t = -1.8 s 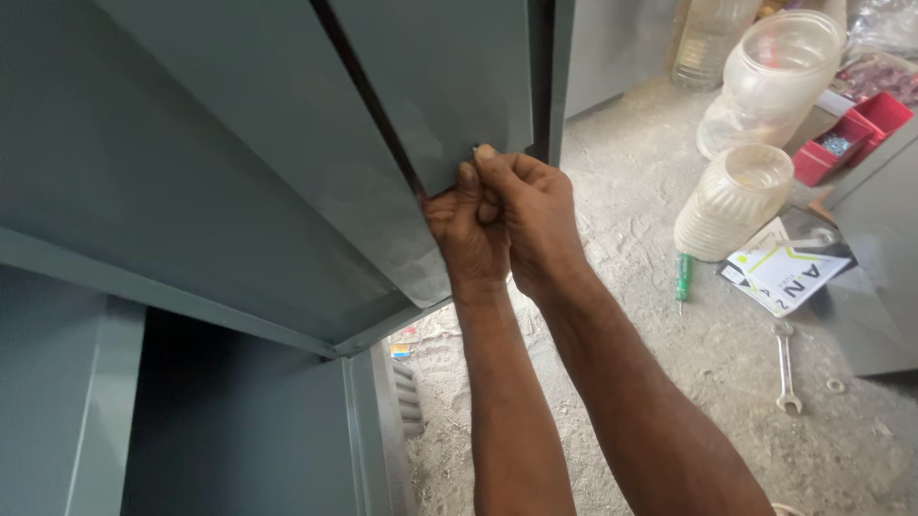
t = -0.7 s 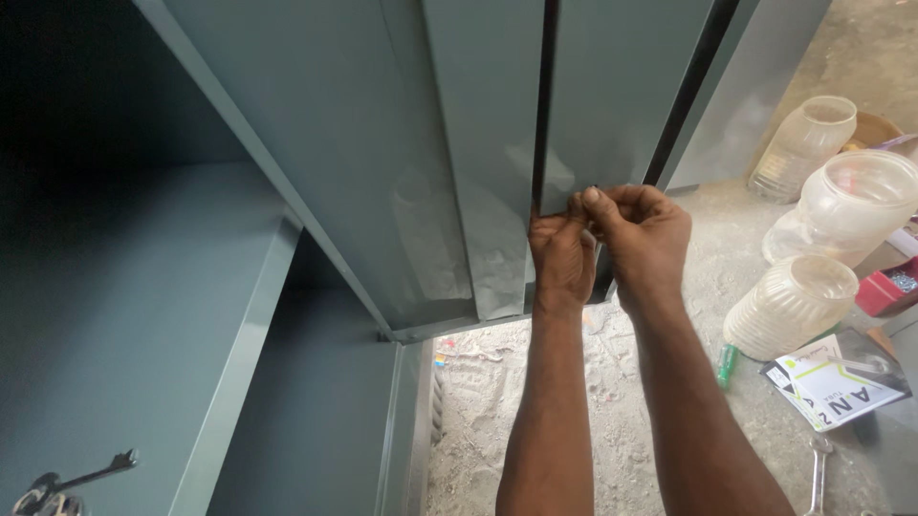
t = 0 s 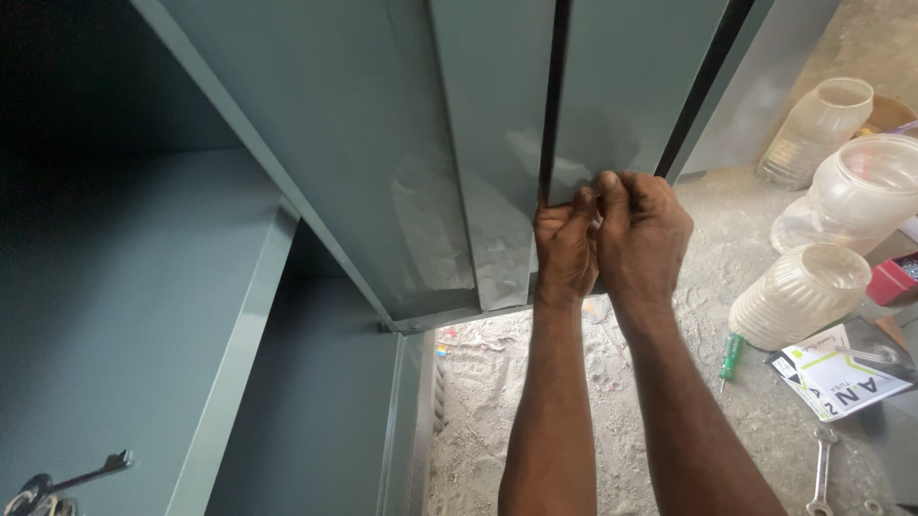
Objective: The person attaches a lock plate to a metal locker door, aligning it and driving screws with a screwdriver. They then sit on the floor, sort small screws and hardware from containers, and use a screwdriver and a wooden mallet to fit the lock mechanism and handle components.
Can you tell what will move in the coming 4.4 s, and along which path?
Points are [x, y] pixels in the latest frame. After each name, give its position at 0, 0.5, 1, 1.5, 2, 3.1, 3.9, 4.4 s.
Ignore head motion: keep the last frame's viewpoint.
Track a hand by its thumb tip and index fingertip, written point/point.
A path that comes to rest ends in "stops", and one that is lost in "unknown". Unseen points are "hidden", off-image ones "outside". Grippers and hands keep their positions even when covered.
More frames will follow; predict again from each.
grey metal lock cover plate: [624, 86] [627, 90] [621, 95] [624, 97] [630, 93] [640, 99] stops
right hand: [608, 180]/[605, 190] [610, 180]/[612, 184] [638, 217]/[641, 202] [609, 191]/[611, 188] [608, 186]/[613, 181] [613, 183]/[612, 188] [609, 184]/[611, 202] [612, 183]/[621, 184]

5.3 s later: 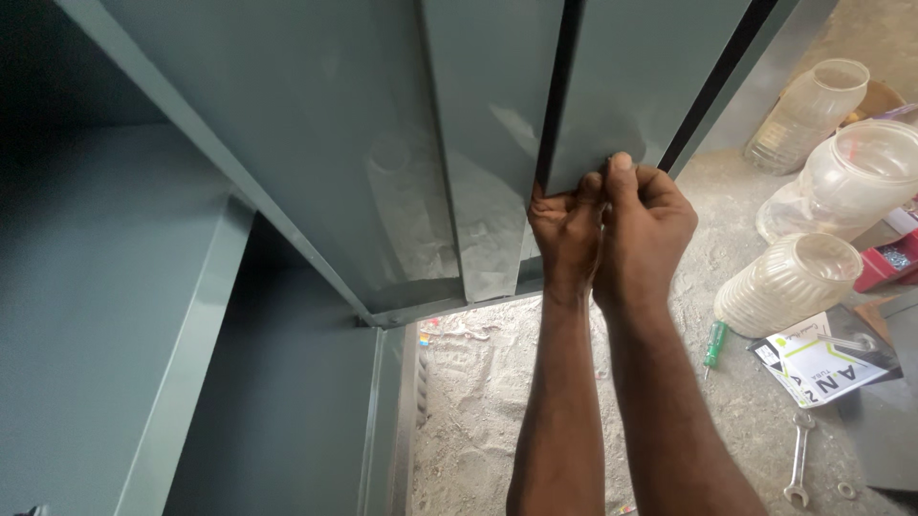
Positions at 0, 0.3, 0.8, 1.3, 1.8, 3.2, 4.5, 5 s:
green-handled screwdriver with yellow shaft: hidden hidden [654, 409] [654, 409] [659, 427] [656, 317] [652, 339] [643, 331]
grey metal lock cover plate: [638, 83] [637, 77] [635, 76] [603, 125] [584, 182] [624, 71] [634, 72] [637, 69]
left hand: [598, 171]/[591, 155] [594, 172]/[585, 154] [595, 169]/[586, 158] [584, 163]/[580, 167] [569, 165]/[569, 169] [587, 164]/[577, 160] [595, 162]/[580, 151] [596, 160]/[587, 151]
right hand: [623, 157]/[602, 181] [618, 158]/[610, 180] [618, 153]/[603, 169] [667, 374]/[684, 374] [643, 444]/[663, 443] [615, 338]/[633, 310] [622, 341]/[643, 307] [635, 328]/[640, 293]

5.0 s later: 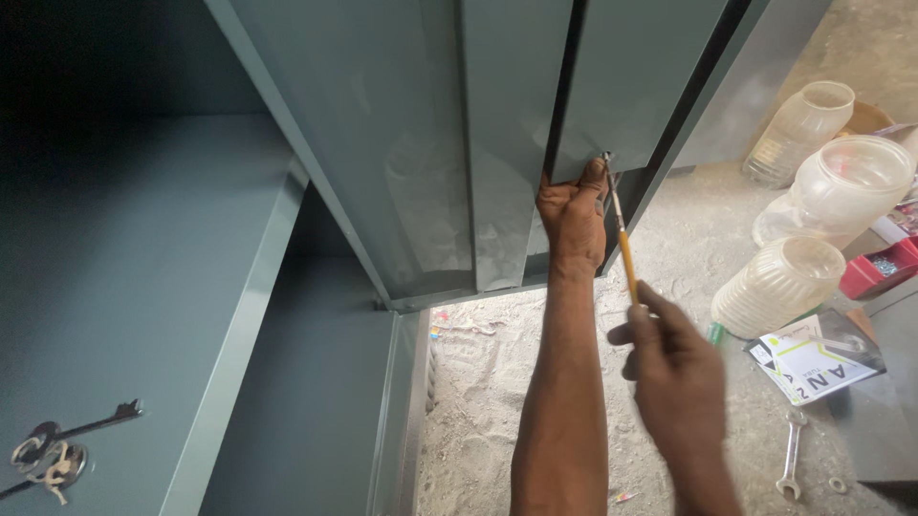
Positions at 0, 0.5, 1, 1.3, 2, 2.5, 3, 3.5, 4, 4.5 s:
green-handled screwdriver with yellow shaft: [628, 264] [651, 267] [656, 264] [658, 260] [657, 270] [652, 269] [643, 259] [626, 266] [619, 270] [604, 277]
grey metal lock cover plate: [634, 77] [635, 76] [635, 84] [639, 80] [642, 59] [639, 39] stops
left hand: [600, 162]/[591, 154] [604, 163]/[593, 155] [603, 163]/[598, 158] [608, 163]/[602, 162] [597, 163]/[593, 159] [597, 192]/[630, 189] [616, 199]/[636, 190] [600, 195]/[617, 187] [593, 181]/[610, 168] [588, 177]/[608, 170]
right hand: [633, 313]/[638, 283] [649, 312]/[650, 286] [675, 298]/[671, 275] [669, 303]/[681, 280] [684, 295]/[664, 275] [680, 299]/[663, 286] [647, 312]/[661, 281] [644, 318]/[626, 295] [620, 326]/[631, 300] [599, 335]/[609, 303]

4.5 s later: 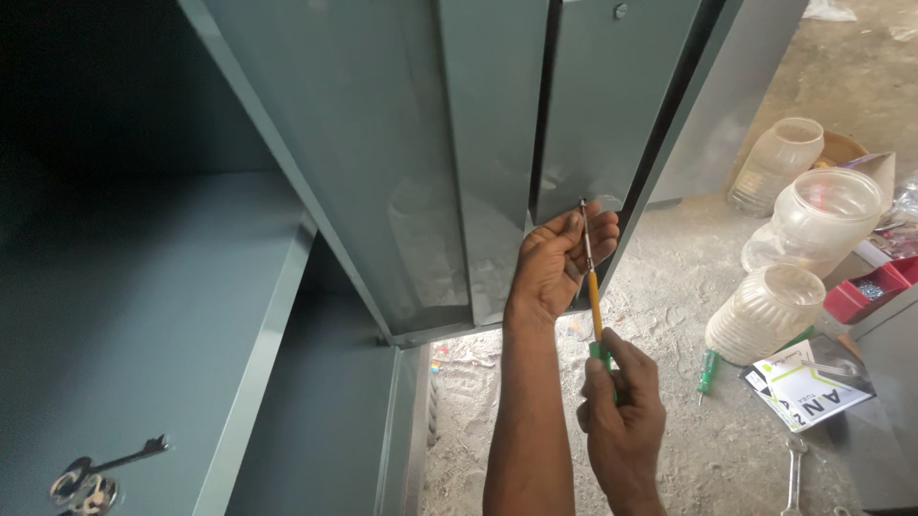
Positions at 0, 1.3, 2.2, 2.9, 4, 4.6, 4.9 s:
green-handled screwdriver with yellow shaft: [595, 308] [624, 299] [605, 299] [646, 366] [641, 462] stops
grey metal lock cover plate: [607, 103] [607, 103] [607, 103] [607, 103] [599, 112] [594, 120] [597, 113]
left hand: [576, 215]/[595, 207] [580, 209]/[599, 203] [585, 204]/[600, 204] [575, 210]/[589, 210] [581, 223]/[597, 230] [572, 221]/[569, 220] [561, 197]/[572, 199]
right hand: [593, 365]/[601, 333] [636, 352]/[634, 320] [636, 345]/[621, 323] [667, 387]/[648, 388] [617, 233]/[611, 219] [683, 199]/[678, 181] [721, 126]/[698, 117]

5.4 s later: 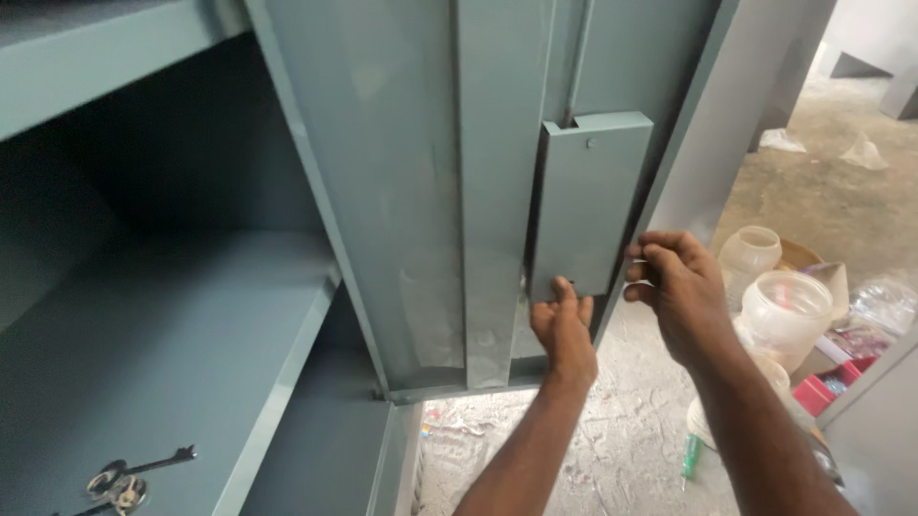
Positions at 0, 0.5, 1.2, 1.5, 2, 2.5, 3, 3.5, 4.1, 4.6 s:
right hand: [654, 241]/[642, 237] [602, 138]/[611, 135] [621, 299]/[631, 292] [580, 294]/[577, 298] [580, 294]/[578, 308] [582, 284]/[582, 301] [588, 280]/[584, 292] [586, 291]/[581, 302] [587, 285]/[580, 297] [591, 282]/[584, 295]

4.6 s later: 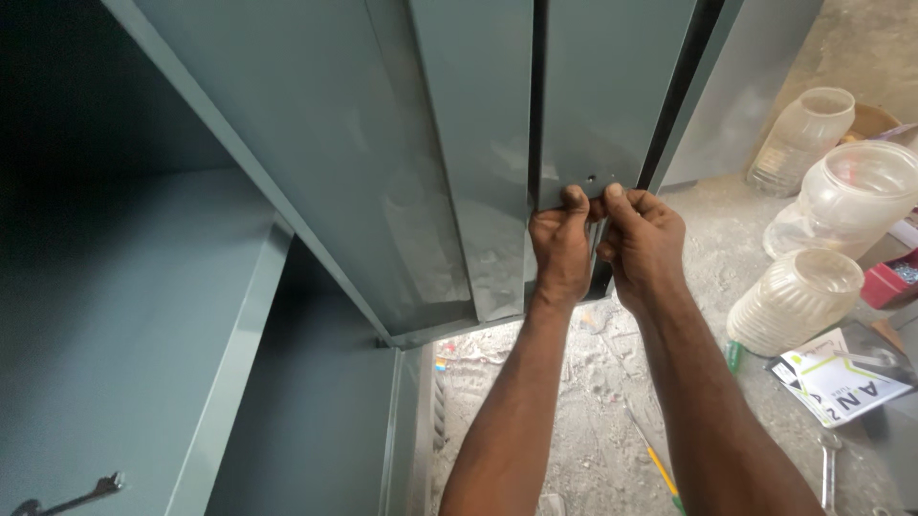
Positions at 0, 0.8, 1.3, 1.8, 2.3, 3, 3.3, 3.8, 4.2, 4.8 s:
grey metal lock cover plate: [605, 86] [579, 88] [582, 81] [590, 87] [604, 86] [594, 91] [595, 71] stops
small metal screw: hidden hidden [604, 200] hidden hidden [580, 184] [581, 184] stops
left hand: [580, 188]/[596, 200] [571, 200]/[579, 189] [568, 195]/[583, 199] [578, 188]/[585, 183] [585, 189]/[589, 176] [576, 190]/[590, 198] [571, 186]/[589, 188] [551, 181]/[574, 189] [555, 181]/[581, 195] [559, 184]/[586, 203]
right hand: [615, 187]/[607, 203] [606, 205]/[609, 221] [613, 208]/[606, 190] outside outside [585, 202]/[585, 197] [588, 193]/[589, 191] [583, 187]/[587, 187] stops

